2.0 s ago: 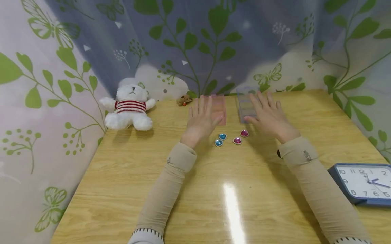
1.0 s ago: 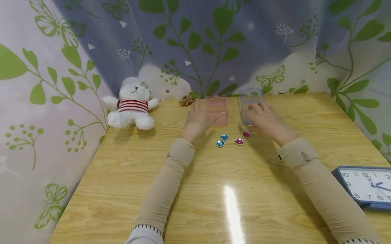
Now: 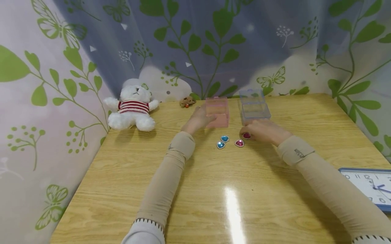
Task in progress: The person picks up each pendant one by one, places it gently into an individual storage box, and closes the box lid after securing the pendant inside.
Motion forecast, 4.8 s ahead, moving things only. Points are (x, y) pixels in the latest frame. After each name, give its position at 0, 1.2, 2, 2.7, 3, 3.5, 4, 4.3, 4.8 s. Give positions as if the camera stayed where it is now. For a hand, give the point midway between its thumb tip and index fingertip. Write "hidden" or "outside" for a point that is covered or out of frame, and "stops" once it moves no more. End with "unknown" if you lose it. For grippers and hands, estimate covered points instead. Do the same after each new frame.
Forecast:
magenta heart pendant: (247, 136) (243, 133) (234, 119) (225, 109) (221, 109) (215, 111) (213, 113) (212, 113) (210, 115)
right hand: (243, 137) (239, 135) (230, 120) (221, 110) (217, 110) (210, 115) (209, 117) (207, 119) (207, 120)

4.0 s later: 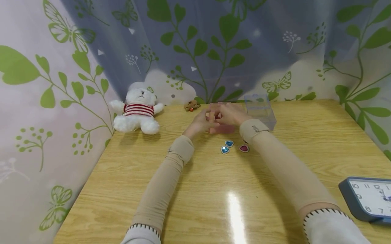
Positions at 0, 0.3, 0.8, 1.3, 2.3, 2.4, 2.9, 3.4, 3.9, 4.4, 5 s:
magenta heart pendant: (244, 148) (244, 148) (244, 148) (244, 148) (244, 148) (244, 148) (244, 148) (244, 147) (244, 146) (239, 138) (236, 125)
right hand: (213, 121) (211, 123) (211, 124) (212, 117) (231, 116) (233, 119) (238, 140) (240, 148) (241, 149) (236, 138) (232, 126)

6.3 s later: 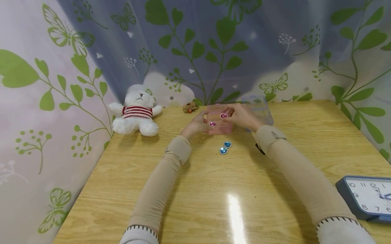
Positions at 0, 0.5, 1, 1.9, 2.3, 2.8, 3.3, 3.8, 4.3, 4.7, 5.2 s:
magenta heart pendant: (224, 116) (222, 118) (220, 120) (223, 128) stops
left hand: (217, 119) (213, 120) (212, 119) (210, 120) (210, 119) (210, 119) (211, 119) (211, 116) (220, 118) (227, 134) (229, 143)
right hand: (221, 117) (219, 119) (218, 122) (218, 123) (223, 111) (249, 103) (258, 112) (255, 114) stops

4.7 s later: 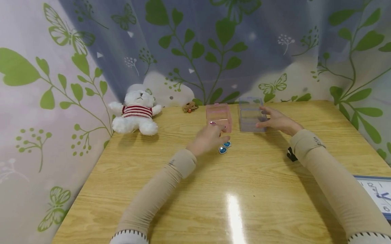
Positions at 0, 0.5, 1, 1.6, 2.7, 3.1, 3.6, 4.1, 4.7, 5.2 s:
blue heart pendant: (227, 144) (227, 143) (228, 143) (227, 142) (235, 116) (240, 113) (244, 115) (246, 116) stops
left hand: (226, 134) (228, 143) (224, 146) (226, 143) (234, 116) (238, 114) (243, 115) (244, 117) stops

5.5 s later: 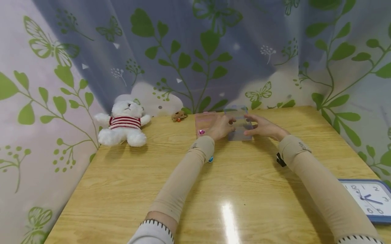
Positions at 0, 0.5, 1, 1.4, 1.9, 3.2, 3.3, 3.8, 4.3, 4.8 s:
blue heart pendant: (211, 159) (211, 159) (211, 159) (211, 159) (211, 159) (211, 156) (213, 155) (222, 142) (229, 129) (233, 124)
left hand: (233, 124) (230, 116) (220, 127) (216, 141) (214, 152) (212, 156) (214, 155) (223, 141) (228, 129) (233, 125)

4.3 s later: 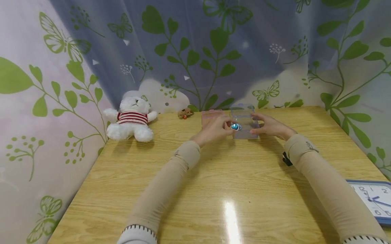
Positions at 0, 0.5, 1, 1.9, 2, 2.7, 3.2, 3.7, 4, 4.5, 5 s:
blue heart pendant: (235, 127) (240, 122) (245, 123) (249, 134) stops
left hand: (234, 127) (240, 123) (245, 124) (245, 125) (244, 123) (235, 103) (234, 104) (236, 105) (236, 108) (241, 114) (241, 124)
right hand: (248, 122) (248, 122) (248, 122) (248, 122) (248, 122) (253, 102) (253, 100) (255, 103) (251, 109) (252, 112) (249, 121)

